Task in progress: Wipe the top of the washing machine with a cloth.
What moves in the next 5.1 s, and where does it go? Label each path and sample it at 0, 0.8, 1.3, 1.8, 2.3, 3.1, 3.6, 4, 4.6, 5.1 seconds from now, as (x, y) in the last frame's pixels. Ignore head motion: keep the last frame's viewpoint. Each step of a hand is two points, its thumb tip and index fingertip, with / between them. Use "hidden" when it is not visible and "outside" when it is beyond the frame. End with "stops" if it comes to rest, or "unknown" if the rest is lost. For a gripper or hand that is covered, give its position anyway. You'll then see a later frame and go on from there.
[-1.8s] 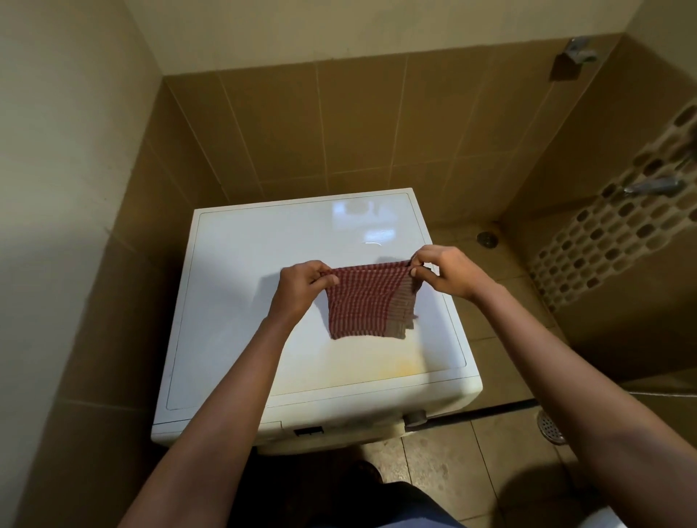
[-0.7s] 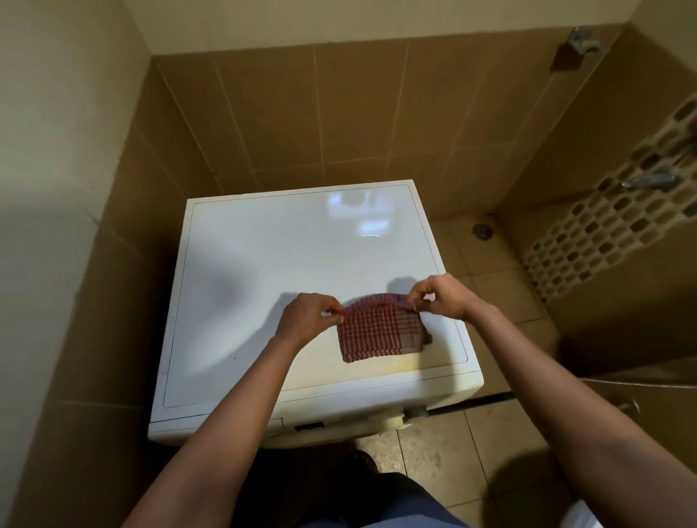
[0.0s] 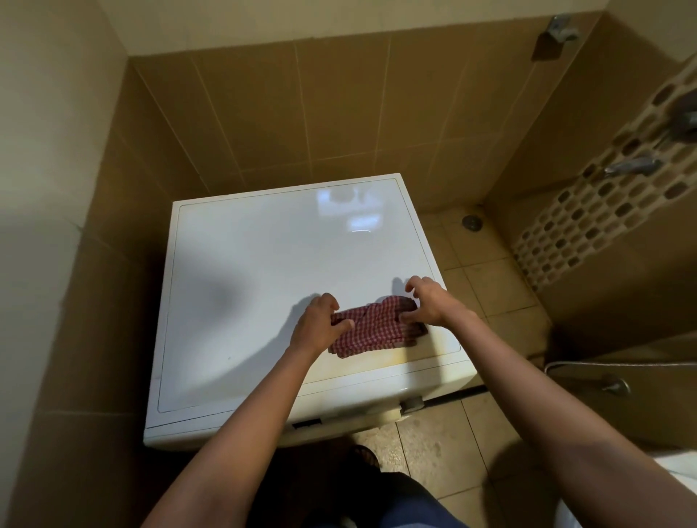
red checkered cloth: (376, 327) (382, 291) (379, 306) (379, 354) (374, 346) (378, 343) (366, 475) outside outside hidden
left hand: (352, 323)/(338, 310) (325, 275)/(327, 274) (331, 300)/(331, 301) (332, 342)/(332, 345) (324, 332)/(324, 334) (374, 351)/(371, 341) (382, 413)/(387, 414) (491, 497)/(492, 512) outside unknown
right hand: (402, 321)/(407, 291) (409, 250)/(409, 250) (428, 304)/(422, 295) (417, 328)/(412, 327) (410, 312)/(409, 311) (389, 323)/(400, 332) (405, 405)/(405, 378) outside outside unknown

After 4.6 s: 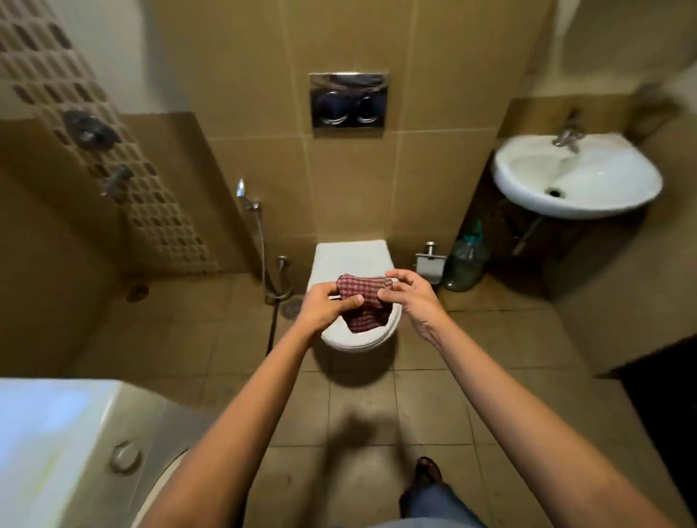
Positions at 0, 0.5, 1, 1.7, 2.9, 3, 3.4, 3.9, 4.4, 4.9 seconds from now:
red checkered cloth: (365, 300) (533, 229) (596, 185) (672, 98) (672, 78) (672, 71) (692, 59) hidden hidden hidden
left hand: (361, 303)/(356, 293) (502, 239)/(495, 228) (569, 185)/(551, 185) (602, 133)/(591, 136) (593, 119)/(596, 117) (592, 115)/(594, 114) (552, 111)/(555, 110) (433, 121)/(435, 120) (341, 15)/(345, 12) outside
right hand: (378, 300)/(384, 279) (530, 240)/(529, 225) (585, 196)/(576, 193) (667, 112)/(671, 110) (680, 82)/(689, 75) (678, 73)/(685, 67) (577, 104)/(576, 106) (470, 88)/(466, 90) outside outside

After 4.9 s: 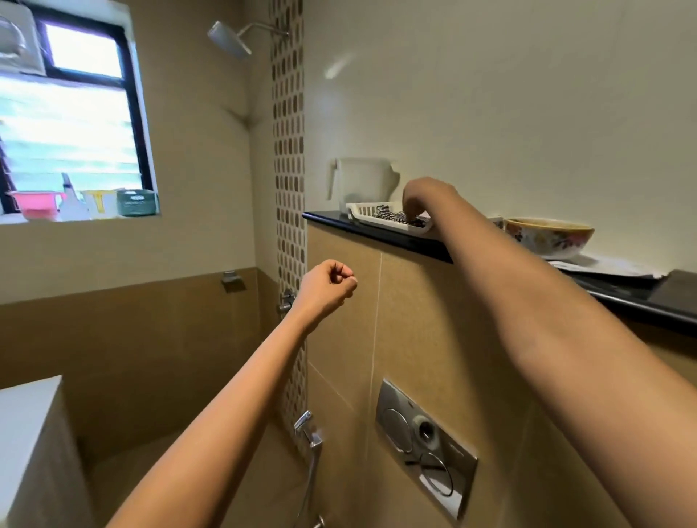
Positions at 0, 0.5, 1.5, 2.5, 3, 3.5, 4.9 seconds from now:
black and white checkered cloth: (399, 216) (395, 214) (101, 406) outside outside outside outside
left hand: (353, 278)/(351, 275) (342, 279)/(341, 277) (40, 379)/(53, 385) outside outside outside outside
right hand: (411, 215)/(414, 208) (416, 225)/(418, 221) (99, 357)/(88, 364) outside outside outside outside

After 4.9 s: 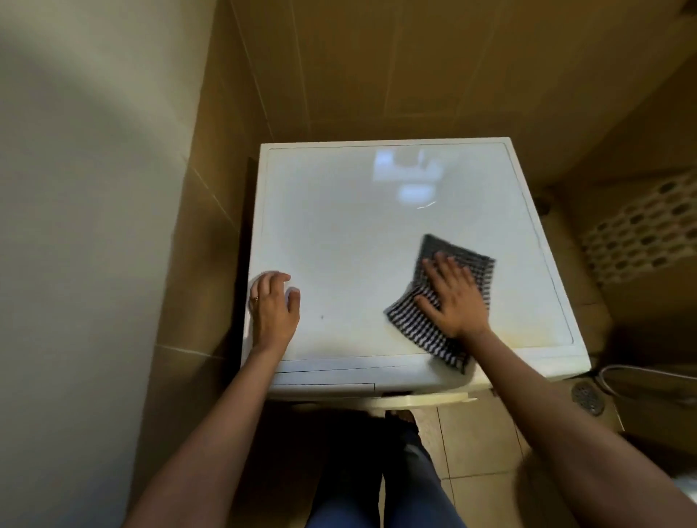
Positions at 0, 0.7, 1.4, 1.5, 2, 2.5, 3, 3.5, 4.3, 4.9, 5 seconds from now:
black and white checkered cloth: (444, 299) (388, 277) (494, 262) (444, 267) (450, 169) (450, 225) (337, 167) (275, 239) (366, 340) (528, 333) (497, 341)
left hand: (291, 292)/(287, 283) (338, 254)/(334, 247) (368, 221)/(360, 216) (367, 216)/(358, 214) (348, 208)/(344, 201) (349, 199)/(345, 198) (299, 208)/(292, 205) (236, 268)/(230, 268) (299, 313)/(294, 307) (318, 318)/(310, 305) (319, 317)/(309, 304)
right hand: (420, 296)/(430, 260) (360, 278)/(370, 241) (469, 247)/(499, 234) (417, 256)/(444, 235) (428, 156)/(447, 136) (423, 209)/(462, 198) (308, 157)/(338, 135) (237, 252)/(249, 213) (340, 357)/(335, 313) (503, 306)/(542, 297) (469, 314)/(512, 307)

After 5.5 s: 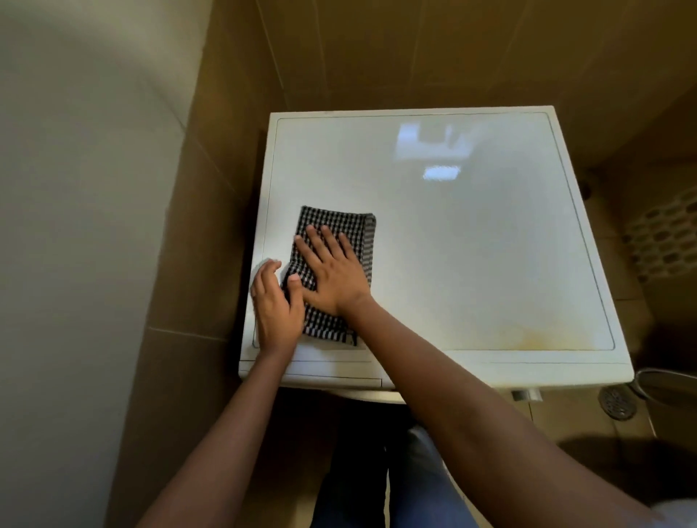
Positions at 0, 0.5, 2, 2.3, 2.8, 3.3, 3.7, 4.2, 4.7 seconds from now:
black and white checkered cloth: (330, 274) (450, 220) (506, 152) (545, 229) (397, 311) (302, 340) (500, 360) (438, 402) (296, 360)
left hand: (293, 274)/(282, 265) (289, 240)/(280, 230) (298, 205)/(283, 196) (299, 204)/(285, 197) (272, 246)/(267, 236) (276, 316)/(260, 293) (292, 337)/(280, 315) (282, 331)/(286, 317) (269, 333)/(284, 321)
right hand: (294, 278)/(303, 238) (431, 206)/(442, 183) (491, 133)/(514, 118) (551, 204)/(584, 194) (375, 294)/(409, 267) (275, 359)/(267, 323) (472, 362)/(478, 319) (412, 388)/(457, 378) (279, 386)/(267, 368)

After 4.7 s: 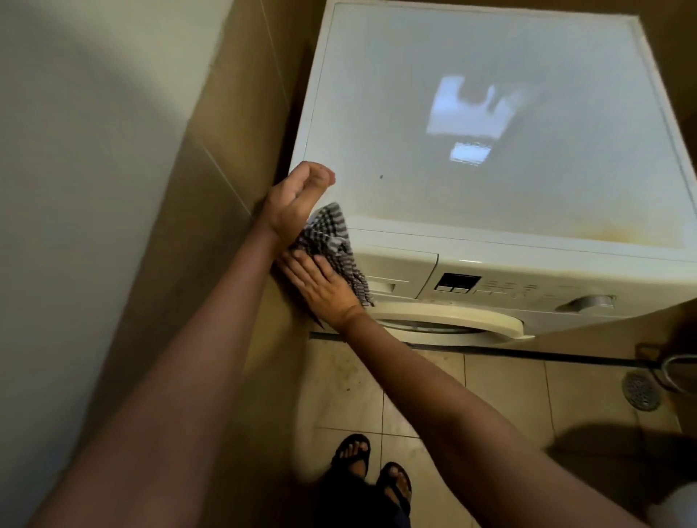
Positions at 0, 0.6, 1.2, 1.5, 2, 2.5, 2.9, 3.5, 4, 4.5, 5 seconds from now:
black and white checkered cloth: (330, 256) (455, 266) (344, 244) (459, 243) (381, 173) (479, 217) (631, 188) (367, 124) (366, 190) (368, 200) (356, 179)
left hand: (323, 172)/(334, 181) (321, 175)/(330, 182) (331, 180)/(328, 173) (336, 179)/(326, 172) (326, 165)/(315, 156) (340, 173)/(321, 161) (353, 175)/(328, 166) (312, 122)/(302, 132) (313, 128)/(313, 135) (308, 120)/(312, 132) (295, 130)/(306, 134)
right hand: (309, 278)/(296, 262) (422, 280)/(428, 245) (332, 271)/(305, 242) (413, 270)/(431, 218) (337, 161)/(371, 128) (449, 216)/(455, 177) (623, 153)/(667, 150) (328, 124)/(340, 90) (350, 274)/(331, 184) (405, 241)/(357, 233) (352, 149)/(348, 108)

